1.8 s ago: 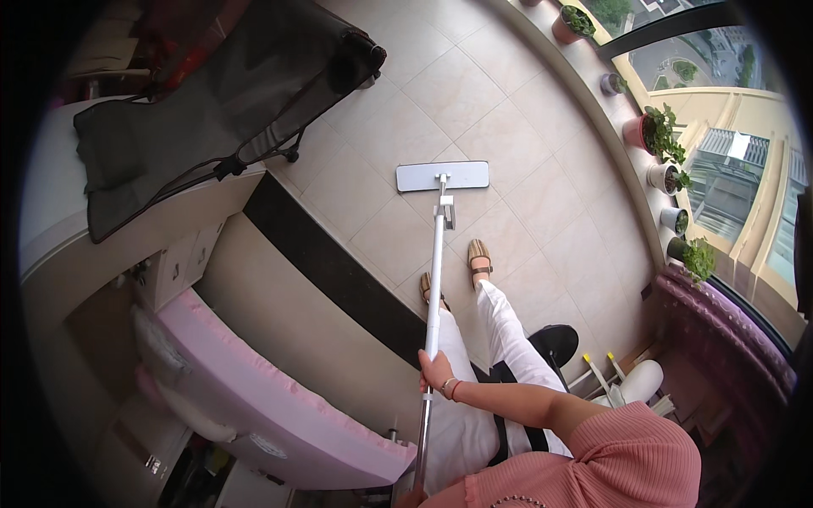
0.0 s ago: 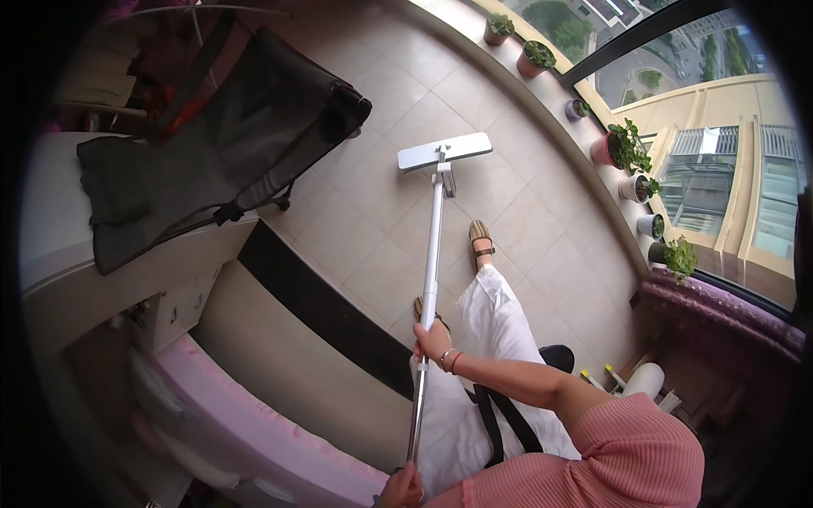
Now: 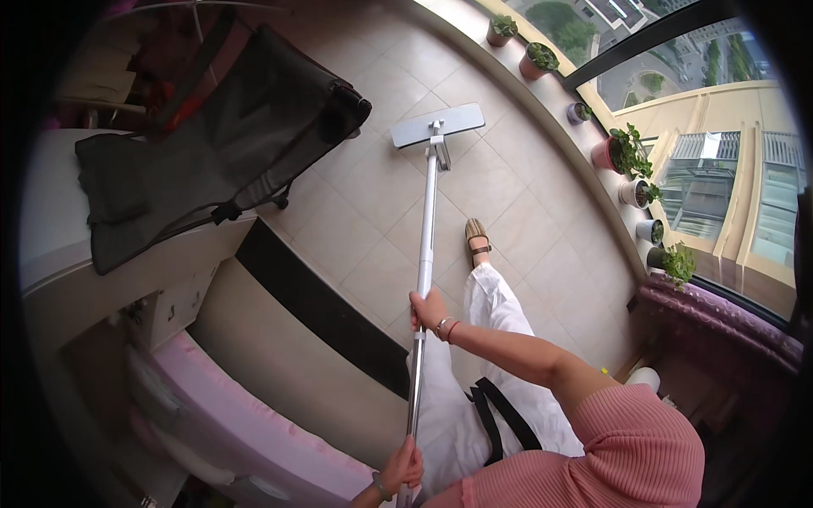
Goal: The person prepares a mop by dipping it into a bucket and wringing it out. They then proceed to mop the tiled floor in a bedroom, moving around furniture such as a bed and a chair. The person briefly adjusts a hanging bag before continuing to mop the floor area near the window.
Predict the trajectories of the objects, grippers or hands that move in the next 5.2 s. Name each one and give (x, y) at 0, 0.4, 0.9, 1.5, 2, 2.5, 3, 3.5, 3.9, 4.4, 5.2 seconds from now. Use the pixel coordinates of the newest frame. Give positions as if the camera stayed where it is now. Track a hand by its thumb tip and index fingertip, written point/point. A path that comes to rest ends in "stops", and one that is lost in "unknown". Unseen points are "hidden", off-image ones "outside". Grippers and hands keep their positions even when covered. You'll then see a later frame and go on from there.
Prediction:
white flat mop: (426, 269) (426, 110) (456, 136) (503, 278) (447, 356) (578, 292) (477, 369) (565, 307) (492, 364) (535, 327) (530, 331)
left hand: (408, 446)/(415, 468) (441, 249)/(459, 274) (470, 279)/(481, 308) (441, 414)/(432, 433) (379, 498)/outside (527, 402)/(517, 419) outside (511, 424)/(500, 443) outside (474, 455)/(463, 472) (466, 461)/(456, 480)
right hand: (411, 298)/(417, 302) (414, 140)/(415, 147) (441, 163)/(445, 169) (480, 292)/(478, 300) (422, 373)/(421, 381) (552, 296)/(547, 302) (461, 387)/(458, 396) (538, 310)/(531, 318) (472, 381)/(466, 390) (508, 333)/(502, 341) (503, 337)/(498, 347)

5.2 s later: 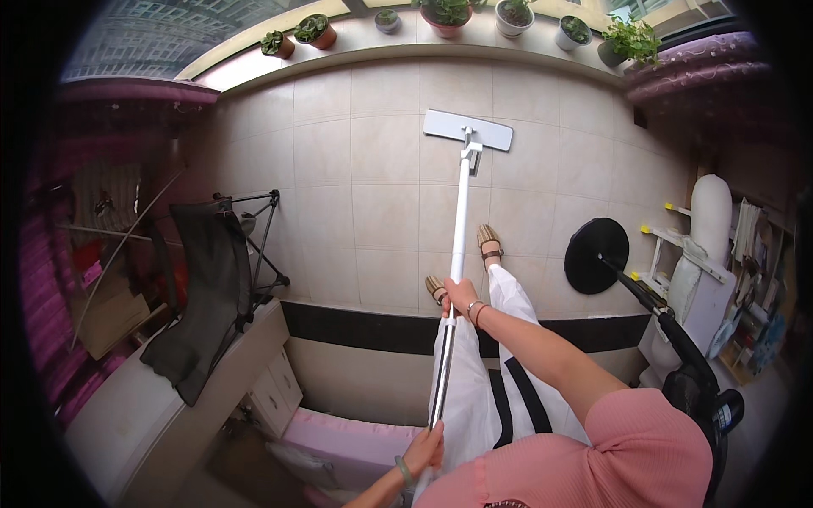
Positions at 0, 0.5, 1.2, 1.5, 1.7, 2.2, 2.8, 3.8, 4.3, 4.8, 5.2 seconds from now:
white flat mop: (457, 259) (477, 209) (465, 290) (537, 183) (507, 248) (528, 248) (663, 195) (475, 300) (513, 258) (444, 362) (512, 295)
left hand: (440, 423)/(440, 444) (461, 369)/(463, 395) (415, 442)/(412, 463) (494, 322)/(488, 347) (447, 388)/(439, 409) (459, 393)/(453, 415) (630, 262)/(617, 278) (380, 426)/(369, 438) (451, 392)/(442, 406) (418, 490)/(415, 500) (461, 415)/(452, 427)
right hand: (443, 280)/(447, 291) (463, 228)/(464, 238) (446, 308)/(448, 316) (518, 198)/(515, 206) (487, 259)/(484, 270) (507, 260)/(504, 270) (644, 200)/(640, 205) (455, 308)/(450, 319) (496, 263)/(492, 275) (428, 374)/(428, 383) (501, 294)/(502, 301)

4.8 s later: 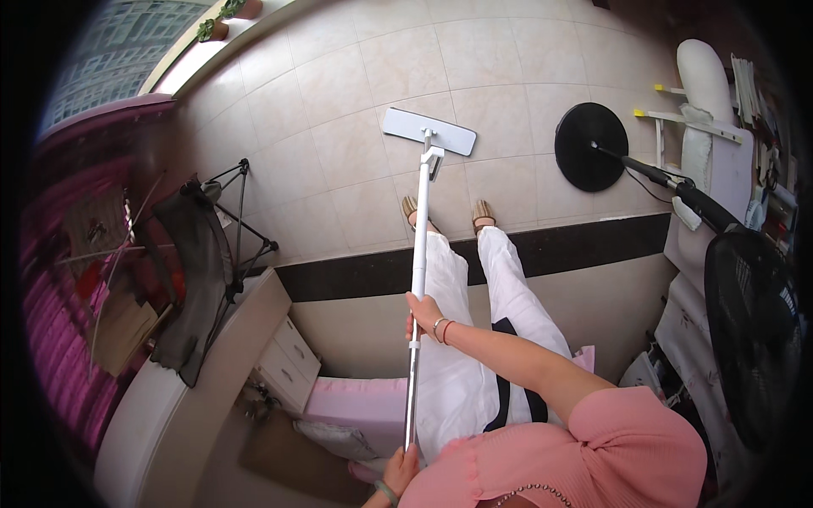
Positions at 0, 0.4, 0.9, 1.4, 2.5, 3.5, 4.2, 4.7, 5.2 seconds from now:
white flat mop: (419, 273) (481, 175) (417, 292) (454, 306) (586, 281) (379, 317) (358, 294) (364, 302) (452, 333)
left hand: (414, 443)/(414, 456) (451, 338)/(444, 355) (355, 426)/(348, 433) (388, 436)/(385, 454) (521, 367)/(510, 388) (341, 449)/(335, 450) (353, 429)/(357, 437) (418, 426)/(428, 436) (498, 453)/(505, 466)
right hand: (407, 294)/(411, 306) (474, 183)/(480, 194) (403, 302)/(406, 309) (438, 317)/(445, 325) (567, 283)/(572, 284) (371, 324)/(373, 327) (364, 302)/(368, 305) (378, 314)/(387, 305) (465, 342)/(477, 332)

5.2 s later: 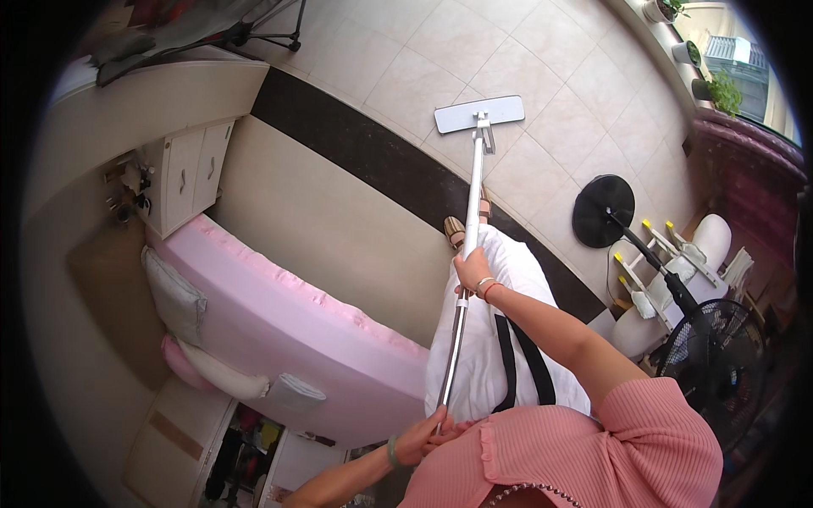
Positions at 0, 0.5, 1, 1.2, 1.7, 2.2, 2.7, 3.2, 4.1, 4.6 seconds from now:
white flat mop: (471, 234) (458, 259) (441, 230) (480, 250) (527, 282) (548, 218) (515, 309) (504, 288) (497, 318) (413, 332)
left hand: (440, 407)/(445, 429) (436, 411)/(444, 425) (448, 368)/(456, 389) (480, 387)/(485, 408) (499, 406)/(501, 425) (524, 351)/(513, 362) (485, 440)/(474, 447) (488, 423)/(482, 431) (469, 423)/(460, 434) (364, 444)/(352, 443)
right hand: (458, 257)/(472, 258) (448, 276)/(455, 272) (437, 248)/(445, 242) (473, 268)/(482, 262) (512, 294)/(521, 292) (526, 221)/(530, 222) (495, 321)/(496, 321) (483, 297)/(485, 292) (487, 317)/(488, 321) (389, 313)/(393, 317)

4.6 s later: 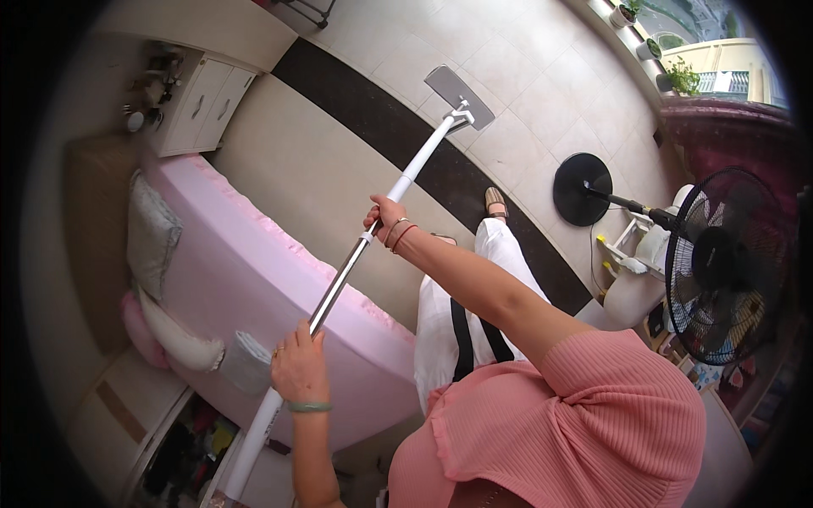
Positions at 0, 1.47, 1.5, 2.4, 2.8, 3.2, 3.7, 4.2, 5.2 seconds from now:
white flat mop: (400, 187) (486, 195) (484, 199) (491, 198) (454, 189) (348, 205) (359, 237) (281, 140) (242, 152)
left hand: (319, 335)/(304, 328) (423, 314)/(414, 290) (422, 318)/(412, 295) (431, 321)/(425, 291) (365, 298)/(342, 277) (304, 322)/(287, 320) (354, 340)/(371, 351) (265, 228)/(271, 241) (238, 229)/(244, 228)
right hand: (374, 196)/(377, 203) (458, 208)/(456, 215) (456, 210)/(454, 217) (469, 212)/(466, 219) (432, 192)/(432, 199) (340, 209)/(342, 217) (359, 254)/(365, 259) (296, 163)/(302, 166) (254, 170)/(261, 173)

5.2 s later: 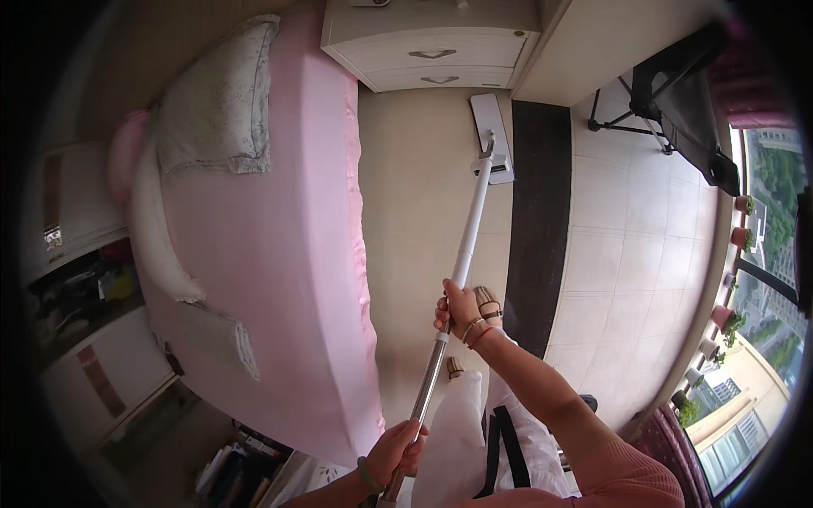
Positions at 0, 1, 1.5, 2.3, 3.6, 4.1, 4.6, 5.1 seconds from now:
white flat mop: (462, 264) (424, 317) (449, 355) (454, 305) (445, 316) (436, 217) (417, 357) (372, 238)
left hand: (414, 424)/(426, 437) (416, 436)/(424, 453) (428, 464)/(432, 481) (439, 432)/(446, 450) (412, 451)/(420, 470) (414, 352)/(430, 372) (424, 481)/(432, 499) (393, 357)/(405, 374)
right hand: (445, 283)/(447, 293) (420, 326)/(422, 335) (442, 365)/(445, 370) (448, 320)/(454, 328) (434, 332)/(443, 338) (438, 226)/(443, 233) (410, 373)/(418, 377) (377, 248)/(381, 251)

